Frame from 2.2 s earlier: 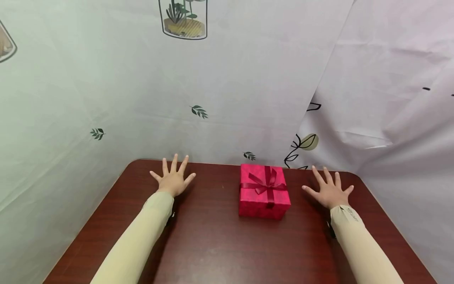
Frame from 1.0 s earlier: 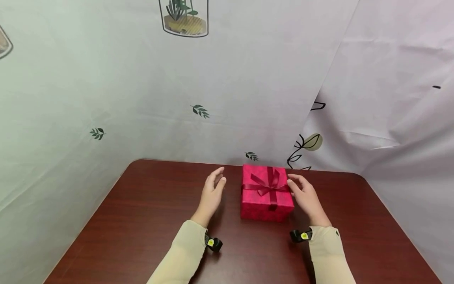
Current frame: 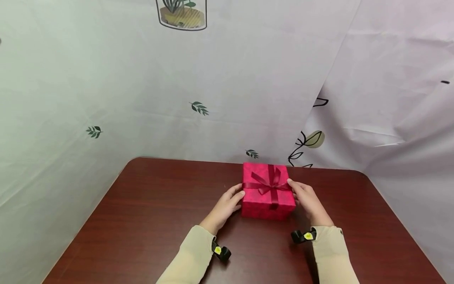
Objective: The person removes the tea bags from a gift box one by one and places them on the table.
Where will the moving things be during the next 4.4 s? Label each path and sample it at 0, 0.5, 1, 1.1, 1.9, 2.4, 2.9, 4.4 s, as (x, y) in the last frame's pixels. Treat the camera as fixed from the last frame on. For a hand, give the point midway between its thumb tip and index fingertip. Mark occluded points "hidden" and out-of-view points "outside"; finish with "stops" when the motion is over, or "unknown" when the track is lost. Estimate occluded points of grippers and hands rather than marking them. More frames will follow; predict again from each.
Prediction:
red gift box lid with ribbon bow: (268, 185) (268, 185) (270, 184) (269, 183) (268, 182) (267, 181) (270, 177) (296, 184)
left hand: (241, 190) (240, 189) (241, 189) (241, 189) (242, 191) (242, 188) (243, 185) (264, 191)
right hand: (285, 183) (286, 182) (288, 183) (288, 183) (288, 192) (287, 190) (291, 182) (323, 173)

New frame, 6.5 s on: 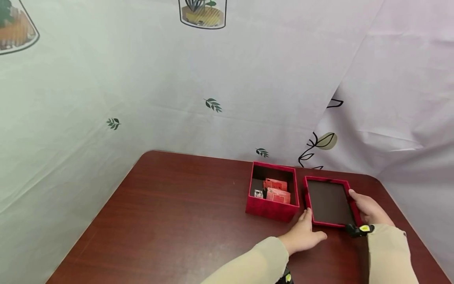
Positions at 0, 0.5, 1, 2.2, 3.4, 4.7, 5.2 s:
red gift box lid with ribbon bow: (331, 203) (324, 199) (322, 196) (327, 193) stops
red and black tea bag: (279, 196) (279, 196) (279, 196) (279, 196) (281, 197) (279, 190) (271, 177)
left hand: (320, 224) (314, 220) (312, 215) (289, 190) (274, 187) (273, 183) (260, 168)

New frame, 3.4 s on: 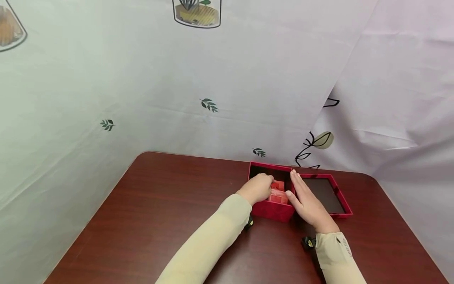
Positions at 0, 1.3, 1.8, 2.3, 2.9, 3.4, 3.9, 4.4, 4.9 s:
red and black tea bag: (278, 197) (276, 191) (268, 178) (253, 170) (228, 169) (210, 176) (191, 178) (179, 176) (177, 177)
left hand: (271, 187) (270, 183) (257, 169) (239, 159) (213, 159) (193, 165) (176, 167) (163, 166) (158, 169)

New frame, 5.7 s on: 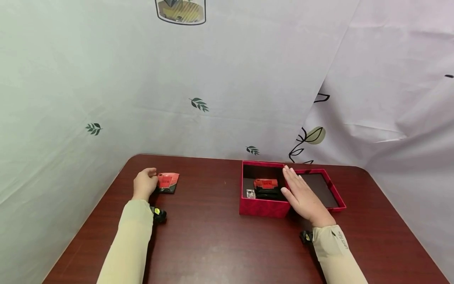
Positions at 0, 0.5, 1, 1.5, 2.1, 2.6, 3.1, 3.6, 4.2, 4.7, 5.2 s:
left hand: (149, 174) (160, 164) (186, 157) (224, 159) (253, 166) (261, 172) (263, 184) (264, 187) (263, 179) (260, 177) (265, 182)

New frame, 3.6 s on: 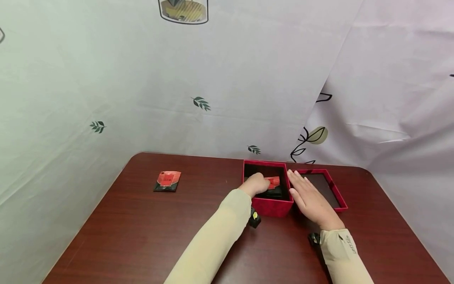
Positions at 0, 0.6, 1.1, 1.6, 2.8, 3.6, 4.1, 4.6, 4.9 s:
red and black tea bag: (272, 185) (273, 184) (271, 184) (271, 181) (271, 172) (250, 162) (229, 160) (211, 162) (205, 167)
left hand: (265, 187) (264, 178) (261, 176) (266, 182) (262, 170) (236, 161) (213, 160) (195, 163) (189, 168)

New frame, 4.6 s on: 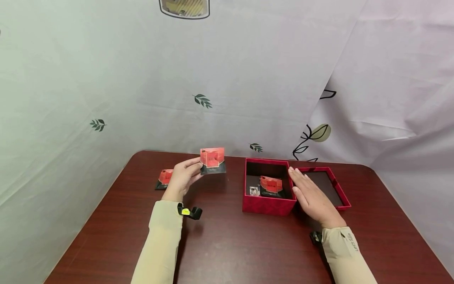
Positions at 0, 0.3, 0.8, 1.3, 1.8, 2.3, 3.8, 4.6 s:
red and black tea bag: (213, 161) (206, 165) (200, 173) (195, 178) stops
left hand: (197, 162) (190, 166) (184, 174) (179, 178) (177, 179) (175, 177) (232, 176) (260, 168)

